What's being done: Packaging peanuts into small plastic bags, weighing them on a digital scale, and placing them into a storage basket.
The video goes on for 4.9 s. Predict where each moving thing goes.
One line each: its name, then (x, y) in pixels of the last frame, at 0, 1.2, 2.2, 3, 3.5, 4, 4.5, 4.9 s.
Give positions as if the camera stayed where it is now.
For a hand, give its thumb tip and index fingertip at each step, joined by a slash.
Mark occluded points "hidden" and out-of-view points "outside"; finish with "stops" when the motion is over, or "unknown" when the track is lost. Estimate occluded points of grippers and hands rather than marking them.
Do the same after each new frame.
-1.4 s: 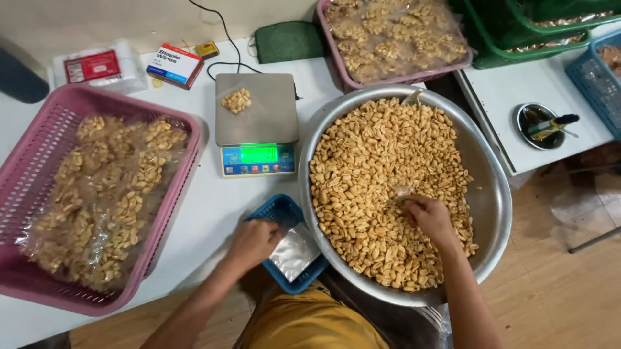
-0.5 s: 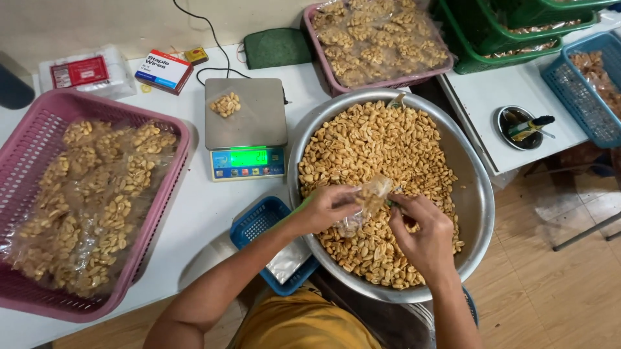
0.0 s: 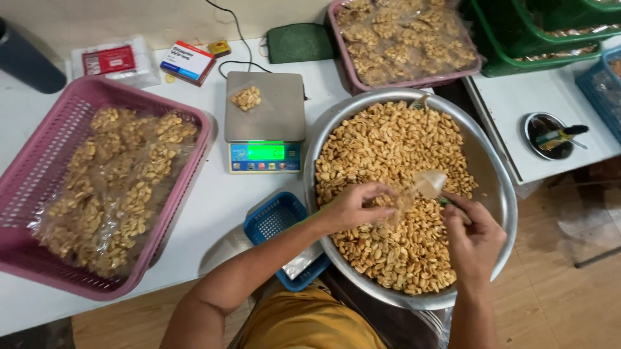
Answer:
small clear scoop with green handle: (431, 184) (400, 211) (415, 197) (404, 200) (408, 192) (426, 191) (425, 209) (422, 212)
small clear peanut bag: (245, 99) (323, 184) hidden hidden hidden hidden hidden hidden
small clear peanut bag: (394, 206) (284, 107) (284, 107) (284, 107) (284, 107) (284, 107) (284, 107) (281, 115)
small clear peanut bag: hidden hidden hidden (329, 209) (382, 211) (397, 208) (270, 96) (248, 98)
left hand: (393, 211)/(397, 196) (328, 174)/(337, 174) (239, 171)/(223, 151) (339, 210)/(336, 215) (385, 219)/(390, 201) (395, 217)/(400, 200) (283, 92)/(284, 89) (276, 111)/(274, 108)
right hand: (447, 209)/(445, 195) (417, 227)/(414, 219) (426, 208)/(426, 204) (424, 208)/(417, 210) (425, 216)/(421, 205) (449, 213)/(444, 200) (446, 227)/(440, 215) (444, 229)/(438, 219)

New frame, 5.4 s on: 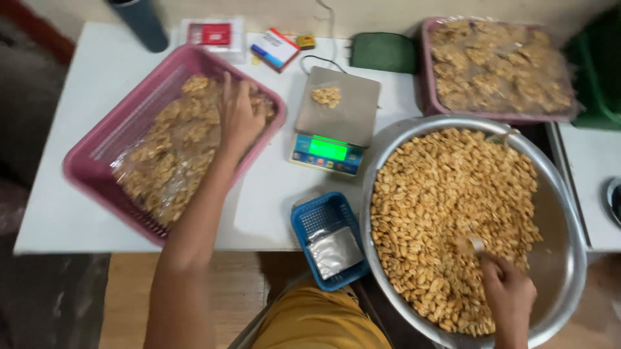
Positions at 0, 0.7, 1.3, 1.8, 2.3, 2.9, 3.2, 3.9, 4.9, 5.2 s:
small clear scoop with green handle: (473, 244) (441, 242) (462, 224) (495, 233) (462, 241) (449, 242) (489, 245) (459, 243) (497, 233) (482, 241)
small clear peanut bag: (326, 96) (326, 96) (326, 96) (326, 96) (330, 96) (219, 95) (225, 95) stops
small clear peanut bag: hidden (339, 211) (421, 230) (434, 233) (357, 113) stops
small clear peanut bag: hidden hidden hidden hidden hidden hidden hidden (385, 224) (443, 240) (344, 99)
left hand: (263, 107)/(255, 92) (340, 210)/(347, 197) (435, 239)/(437, 227) (439, 225)/(444, 222) (327, 116)/(336, 93) (240, 99)/(236, 99) (336, 227)/(329, 210) (398, 231)/(391, 232) (444, 233)/(446, 230) (358, 98)/(358, 96)
right hand: (486, 257)/(484, 252) (462, 249)/(453, 245) (470, 252)/(468, 240) (521, 261)/(512, 248) (485, 259)/(476, 255) (471, 255)/(463, 251) (496, 254)/(490, 262) (483, 254)/(475, 255) (523, 262)/(517, 249) (503, 265)/(494, 254)

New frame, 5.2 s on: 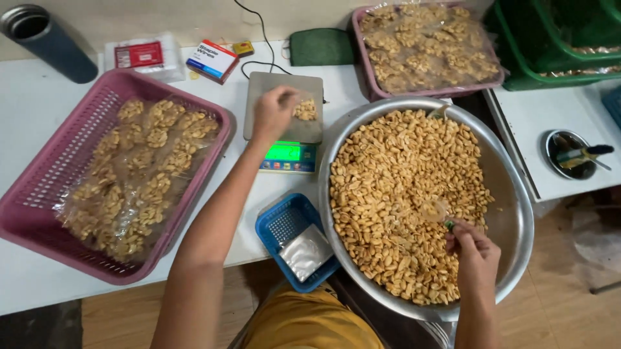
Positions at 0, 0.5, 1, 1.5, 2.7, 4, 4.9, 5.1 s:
small clear scoop with green handle: (436, 211) (422, 218) (426, 230) hidden (421, 229) (409, 213) (431, 222) (429, 225)
small clear peanut bag: (305, 110) (324, 127) (404, 228) (414, 244) (131, 166) hidden hidden hidden
small clear peanut bag: (286, 99) (270, 104) stops
small clear peanut bag: hidden hidden hidden hidden hidden (386, 224) (312, 116) (306, 112)
left hand: (298, 95)/(298, 94) (307, 99)/(312, 104) (393, 220)/(404, 220) (414, 235)/(417, 231) (169, 171)/(163, 144) (390, 229)/(388, 214) (316, 121)/(317, 117) (271, 122)/(279, 100)
right hand: (457, 230)/(448, 221) (444, 233)/(436, 224) (443, 240)/(433, 231) (444, 242)/(435, 233) (442, 237)/(438, 236) (429, 236)/(422, 223) (444, 243)/(441, 231) (440, 244)/(439, 233)

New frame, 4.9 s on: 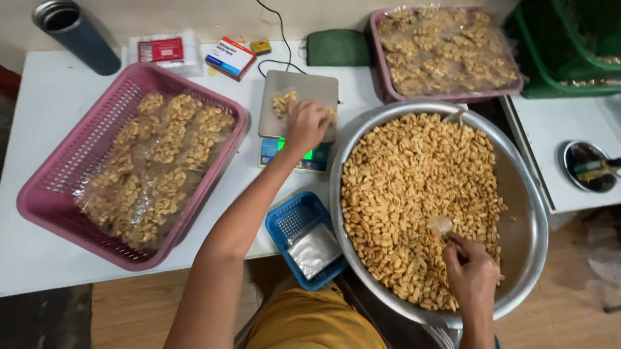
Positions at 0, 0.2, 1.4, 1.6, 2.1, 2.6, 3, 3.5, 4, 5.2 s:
small clear scoop with green handle: (441, 226) (439, 229) (428, 235) (423, 241) (428, 213) (458, 214) (433, 223) (429, 225) (417, 218) (430, 217)
small clear peanut bag: (326, 115) (320, 111) (320, 111) (320, 111) (320, 111) (320, 111) (320, 111) (324, 127) (368, 220) (394, 234)
small clear peanut bag: hidden hidden (300, 214) (335, 237) (399, 223) (412, 234) (300, 105) (283, 108) stops
left hand: (329, 121)/(331, 117) (285, 120)/(293, 99) (305, 217)/(307, 218) (341, 230)/(347, 228) (406, 232)/(405, 224) (418, 237)/(422, 226) (309, 101)/(306, 96) (316, 111)/(318, 109) (364, 242)/(373, 208) (389, 250)/(397, 214)
right hand: (453, 248)/(450, 235) (449, 249)/(448, 238) (440, 246)/(434, 244) (440, 241)/(431, 243) (439, 236)/(436, 227) (480, 243)/(474, 227) (439, 243)/(437, 234) (451, 240)/(444, 232) (435, 235)/(427, 229) (456, 241)/(451, 226)

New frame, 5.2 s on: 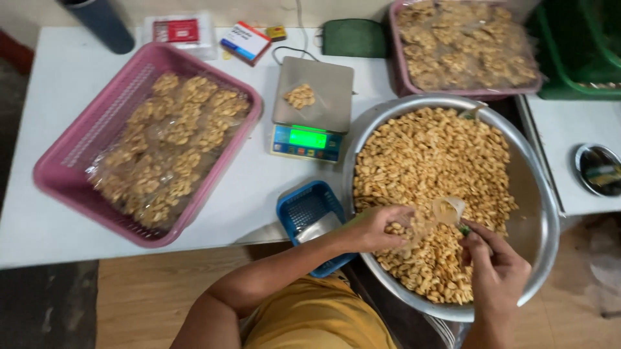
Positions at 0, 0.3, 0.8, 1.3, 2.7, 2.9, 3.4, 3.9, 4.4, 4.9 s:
small clear scoop with green handle: (448, 211) (454, 209) (458, 215) (430, 223) (474, 209) (461, 214) (431, 217) (427, 220) (442, 219) (443, 220)
small clear peanut bag: (409, 227) (310, 193) hidden hidden hidden hidden hidden hidden hidden hidden
small clear peanut bag: (301, 97) (301, 97) (301, 97) (301, 97) (301, 97) (301, 97) (302, 97) (152, 165) hidden hidden
small clear peanut bag: hidden hidden hidden (326, 205) (420, 219) (380, 132) (339, 110) stops
small clear peanut bag: hidden hidden hidden hidden hidden hidden hidden hidden (322, 226) (382, 205)
left hand: (405, 242)/(413, 207) (309, 189)/(318, 192) (293, 209)/(291, 193) (317, 198)/(325, 200) (424, 216)/(424, 211) (395, 124)/(392, 121) (297, 104)/(301, 95) (172, 184)/(161, 141) (318, 217)/(312, 221) (387, 213)/(383, 214)
right hand: (474, 236)/(469, 221) (476, 233)/(472, 216) (469, 227)/(471, 244) (445, 230)/(437, 229) (500, 232)/(492, 221) (485, 234)/(475, 228) (451, 234)/(442, 225) (447, 236)/(438, 229) (447, 232)/(441, 228) (467, 229)/(456, 227)

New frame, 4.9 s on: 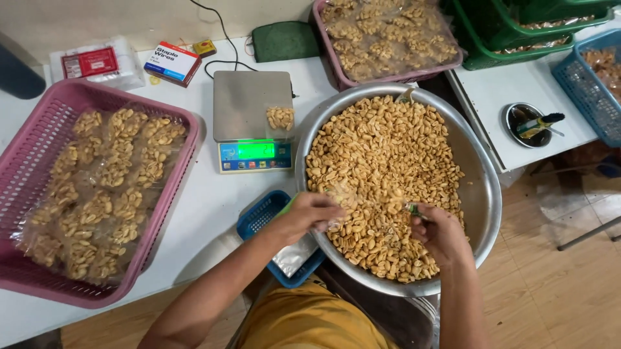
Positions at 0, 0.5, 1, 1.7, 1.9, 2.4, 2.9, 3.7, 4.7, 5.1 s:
small clear scoop with green handle: (399, 205) (392, 190) (404, 203) (397, 207) (394, 210) (405, 217) (407, 216) (411, 214) (400, 205) (392, 191)
small clear peanut bag: (280, 118) (280, 118) (280, 118) (302, 148) (356, 207) (388, 229) (386, 233) (98, 183) hidden hidden
small clear peanut bag: (335, 206) (374, 206) (297, 133) (238, 107) stops
small clear peanut bag: hidden hidden hidden hidden hidden hidden hidden hidden (344, 206) (374, 209)
left hand: (343, 211)/(340, 212) (376, 216)/(381, 195) (312, 124)/(312, 121) (289, 126)/(288, 123) (354, 208)/(356, 190) (382, 230)/(390, 212) (383, 225)/(386, 229) (138, 194)/(121, 190) (351, 210)/(348, 211) (376, 213)/(378, 195)
right hand: (421, 209)/(412, 209) (405, 214)/(400, 204) (415, 217)/(413, 209) (409, 222)/(406, 214) (410, 225)/(404, 215) (415, 231)/(412, 221) (412, 229)/(409, 219) (425, 227)/(422, 220) (422, 207)/(415, 209) (407, 212)/(404, 202)

